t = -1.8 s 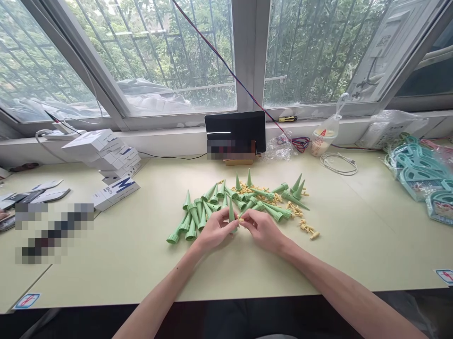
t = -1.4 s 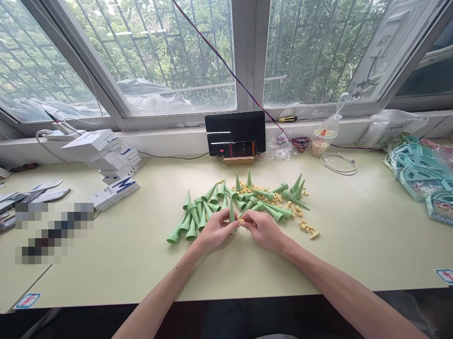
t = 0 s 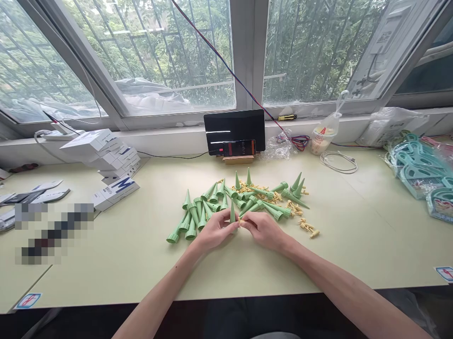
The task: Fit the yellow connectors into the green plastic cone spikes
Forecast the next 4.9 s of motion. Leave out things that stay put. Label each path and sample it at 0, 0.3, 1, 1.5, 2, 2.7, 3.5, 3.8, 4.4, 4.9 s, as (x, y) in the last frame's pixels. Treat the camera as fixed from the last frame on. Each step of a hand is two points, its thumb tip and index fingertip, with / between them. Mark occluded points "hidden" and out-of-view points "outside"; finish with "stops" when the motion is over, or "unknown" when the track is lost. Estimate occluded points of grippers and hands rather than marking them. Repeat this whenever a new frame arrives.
green plastic cone spike: (233, 215) (233, 216) (234, 217) (232, 215) (232, 215) (232, 213) (232, 213) (237, 221) (237, 224) (246, 220)
small yellow connector: (241, 222) (241, 224) (240, 226) (240, 221) (241, 221) (241, 220) (240, 220) (243, 224) (247, 222) (251, 220)
right hand: (242, 222)/(247, 230) (241, 225)/(247, 232) (240, 226)/(249, 236) (241, 224)/(250, 233) (242, 223)/(252, 232) (242, 223)/(253, 232) (241, 220)/(247, 230) (245, 215)/(243, 214) (241, 220)/(241, 221) (252, 210)/(252, 215)

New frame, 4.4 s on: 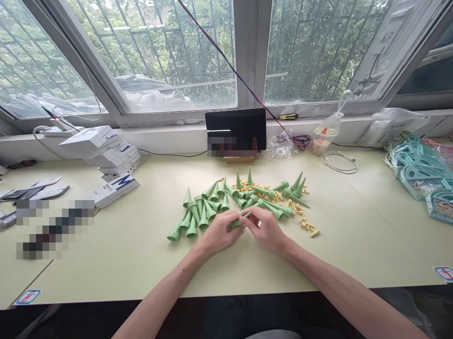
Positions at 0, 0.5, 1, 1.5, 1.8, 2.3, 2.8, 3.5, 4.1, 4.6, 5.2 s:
green plastic cone spike: (239, 222) (248, 221) (252, 231) (321, 205) (311, 205) (312, 200) stops
small yellow connector: (248, 222) (251, 221) hidden hidden hidden (315, 199) stops
green plastic cone spike: (294, 198) (294, 198) (294, 198) (294, 198) (294, 198) (294, 198) (294, 198) (294, 198) (288, 198) (291, 195) (254, 222)
left hand: (244, 224)/(243, 230) (241, 218)/(242, 222) (239, 216)/(232, 231) (242, 221)/(228, 230) (241, 220)/(228, 230) (242, 221)/(228, 230) (241, 221)/(228, 232) (242, 221)/(230, 232) (242, 221)/(231, 233) (242, 221)/(230, 233) (242, 220)/(237, 231)
right hand: (242, 219)/(242, 219) (253, 209)/(253, 214) (262, 208)/(260, 213) (320, 184)/(320, 189) (310, 189)/(311, 194) (313, 188)/(320, 189) (287, 187)/(284, 190) (288, 194)/(282, 188) (283, 196)/(282, 191) (284, 192)/(284, 187) (257, 224)/(251, 215)

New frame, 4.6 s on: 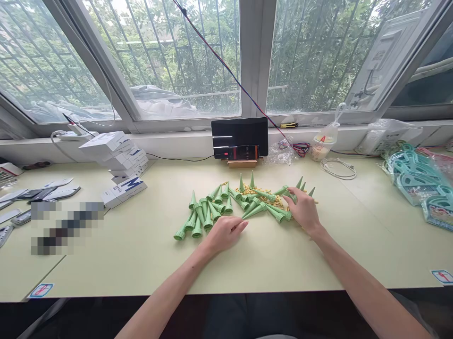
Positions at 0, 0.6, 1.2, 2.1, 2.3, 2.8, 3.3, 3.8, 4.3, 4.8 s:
green plastic cone spike: (292, 197) (258, 217) (248, 226) (243, 214) (243, 213) (242, 213) (242, 213) (239, 208) (243, 207) (245, 214)
left hand: (245, 222)/(234, 234) (245, 222)/(240, 232) (245, 218)/(241, 233) (250, 226)/(246, 231) (250, 226)/(247, 230) (249, 225)/(253, 224) (248, 224)/(254, 220) (244, 216)/(250, 211) stops
right hand: (285, 195)/(285, 191) (259, 224)/(254, 216) (257, 231)/(248, 231) (255, 232)/(246, 231) (256, 231)/(247, 231) (258, 231)/(247, 233) (260, 230)/(248, 231) (295, 194)/(293, 191) (286, 200)/(282, 198) (282, 201)/(282, 198)

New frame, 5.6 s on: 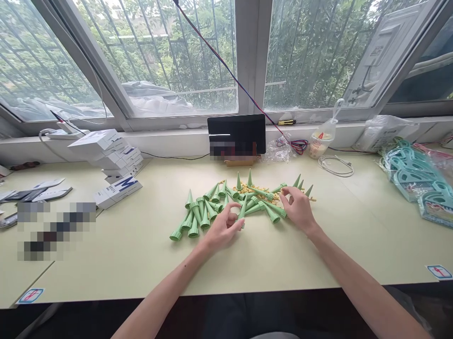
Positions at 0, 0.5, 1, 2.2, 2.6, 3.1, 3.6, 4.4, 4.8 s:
small yellow connector: (282, 194) (245, 211) (247, 213) stops
right hand: (282, 194)/(280, 193) (254, 217)/(244, 213) (254, 215)/(246, 214) (248, 218)/(245, 219) (249, 218)/(246, 221) (249, 219)/(245, 222) (250, 215)/(246, 221) stops

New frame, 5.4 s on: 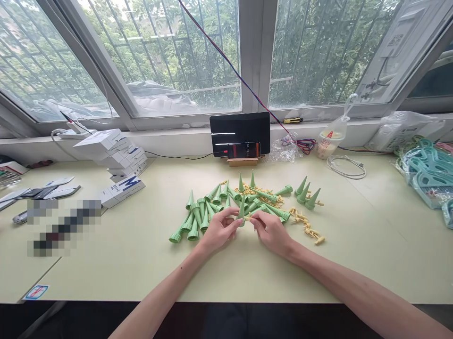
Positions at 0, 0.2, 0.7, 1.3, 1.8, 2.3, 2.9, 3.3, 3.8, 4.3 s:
right hand: (252, 219)/(253, 227) (252, 218)/(256, 230) (250, 218)/(248, 215) (251, 219)/(252, 228) (251, 220)/(256, 233) (252, 218)/(254, 229) (251, 220)/(251, 222) (251, 221)/(253, 226) (253, 217)/(257, 229) (250, 220)/(249, 218)

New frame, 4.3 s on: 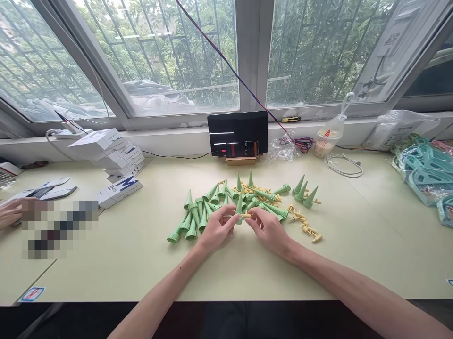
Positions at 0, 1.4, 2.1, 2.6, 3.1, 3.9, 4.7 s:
left hand: (240, 215)/(239, 211) (244, 222)/(242, 217) (240, 216)/(238, 213) (242, 219)/(240, 218) (243, 222)/(241, 218) (244, 223)/(244, 218) (240, 214)/(240, 213)
right hand: (248, 219)/(247, 217) (251, 218)/(258, 230) (248, 222)/(246, 216) (247, 224)/(247, 223) (248, 222)/(248, 227) (250, 219)/(252, 230) (247, 221)/(245, 216)

